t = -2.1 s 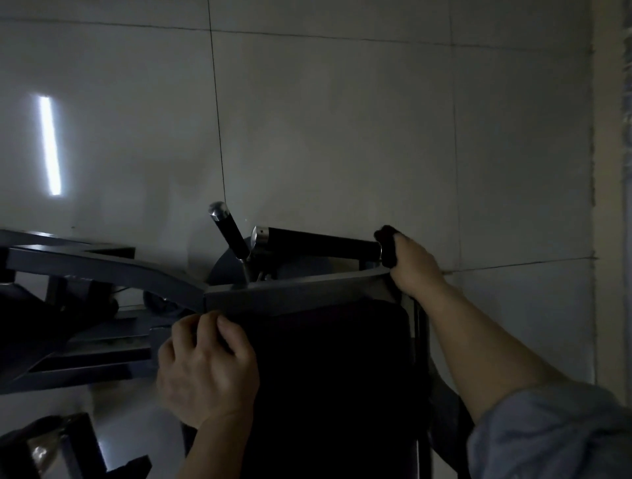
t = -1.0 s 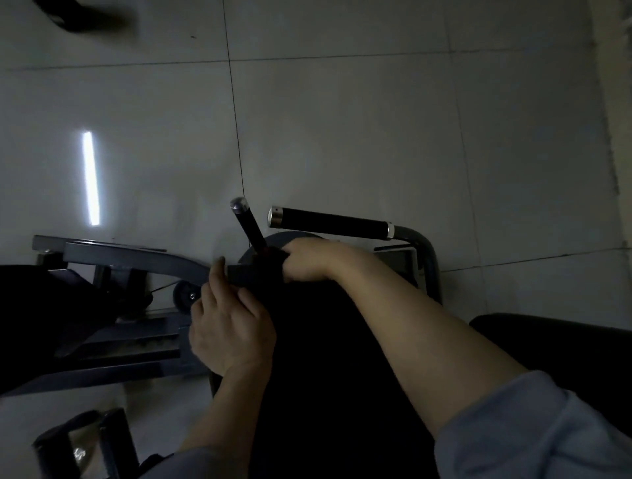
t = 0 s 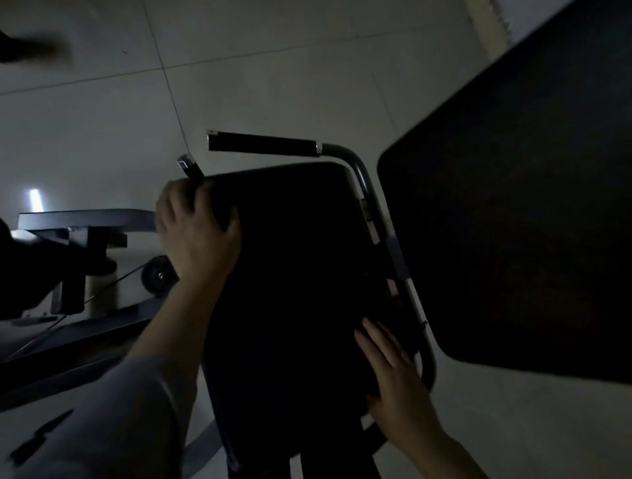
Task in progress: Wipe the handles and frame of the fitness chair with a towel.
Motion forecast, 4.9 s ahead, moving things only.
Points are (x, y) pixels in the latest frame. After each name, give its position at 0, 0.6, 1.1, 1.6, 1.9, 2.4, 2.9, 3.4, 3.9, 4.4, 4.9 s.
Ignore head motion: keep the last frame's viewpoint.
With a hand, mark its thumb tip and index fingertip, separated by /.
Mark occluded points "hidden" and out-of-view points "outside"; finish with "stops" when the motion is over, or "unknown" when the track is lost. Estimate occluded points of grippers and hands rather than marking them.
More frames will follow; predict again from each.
dark towel: (380, 331) (437, 347) (423, 370) (418, 349) (417, 376) (411, 400) (411, 413) (386, 435) outside (342, 475) (348, 461)
left hand: (232, 207)/(211, 189) (342, 378)/(329, 336) (351, 376)/(332, 336) (351, 373)/(332, 332) (352, 374)/(332, 333) (345, 378)/(334, 330) (349, 382)/(337, 333) (343, 395)/(339, 370) (280, 443)/(278, 425) (248, 450)/(270, 438) (249, 444)/(271, 437)
right hand: (356, 371)/(347, 325) (408, 328)/(406, 337) (427, 362)/(423, 355) (427, 343)/(419, 347) (421, 366)/(422, 354) (401, 394)/(405, 407) (389, 413)/(425, 390) (387, 432)/(389, 414) outside/(314, 465) outside/(300, 428) (304, 473)/(318, 423)

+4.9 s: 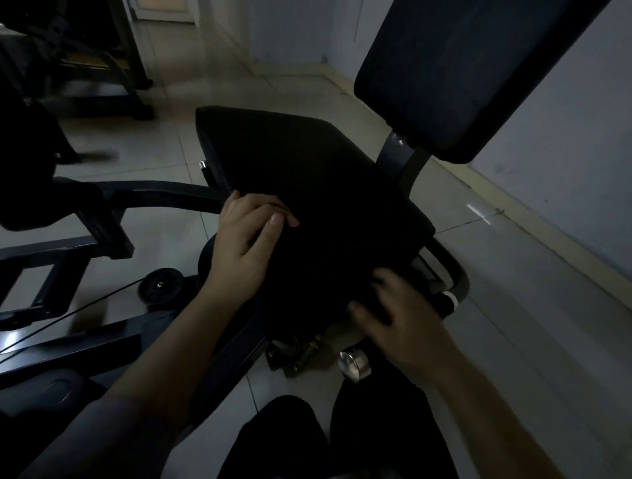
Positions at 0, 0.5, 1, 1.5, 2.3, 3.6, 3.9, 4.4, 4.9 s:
dark towel: (390, 296) (418, 291) (433, 279) (425, 271) (443, 319) (367, 150) (320, 56) (238, 124) (319, 140)
left hand: (275, 210)/(297, 221) (303, 209)/(294, 224) (287, 212)/(288, 218) (292, 213)/(289, 218) (294, 225)/(293, 226) (318, 165)/(298, 138) (242, 87)/(222, 80) (220, 99)/(198, 125) (221, 97)/(198, 123)
right hand: (339, 303)/(347, 283) (413, 260)/(409, 262) (430, 248)/(424, 246) (420, 247)/(416, 234) (443, 318)/(448, 289) (361, 143)/(353, 147) (314, 39)/(314, 46) (224, 119)/(231, 134) (319, 137)/(321, 149)

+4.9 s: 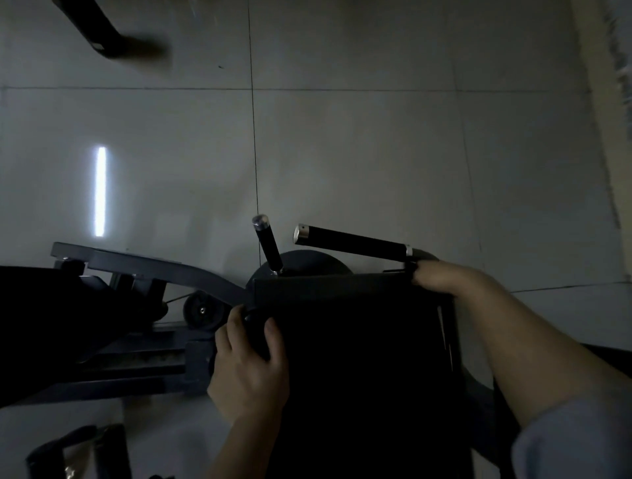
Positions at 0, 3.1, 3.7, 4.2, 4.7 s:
dark towel: (413, 272) hidden hidden outside outside

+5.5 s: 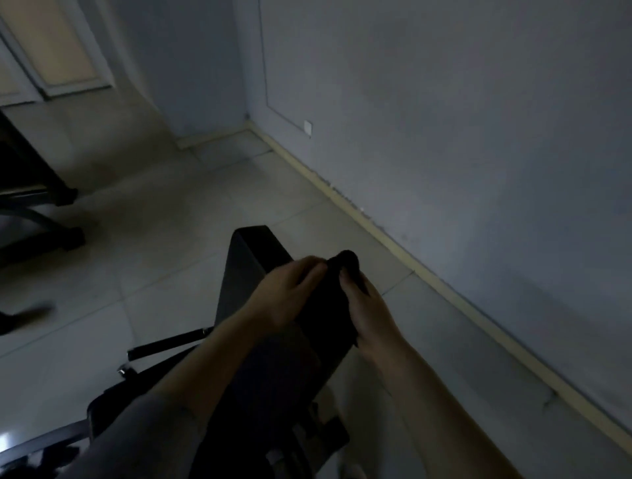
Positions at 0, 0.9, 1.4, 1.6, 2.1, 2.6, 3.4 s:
dark towel: (335, 291) (271, 460) outside outside outside outside outside
left hand: (325, 266)/(330, 266) outside/(276, 429) outside outside outside outside outside
right hand: (333, 261)/(325, 263) (265, 386)/(256, 399) outside outside outside outside outside

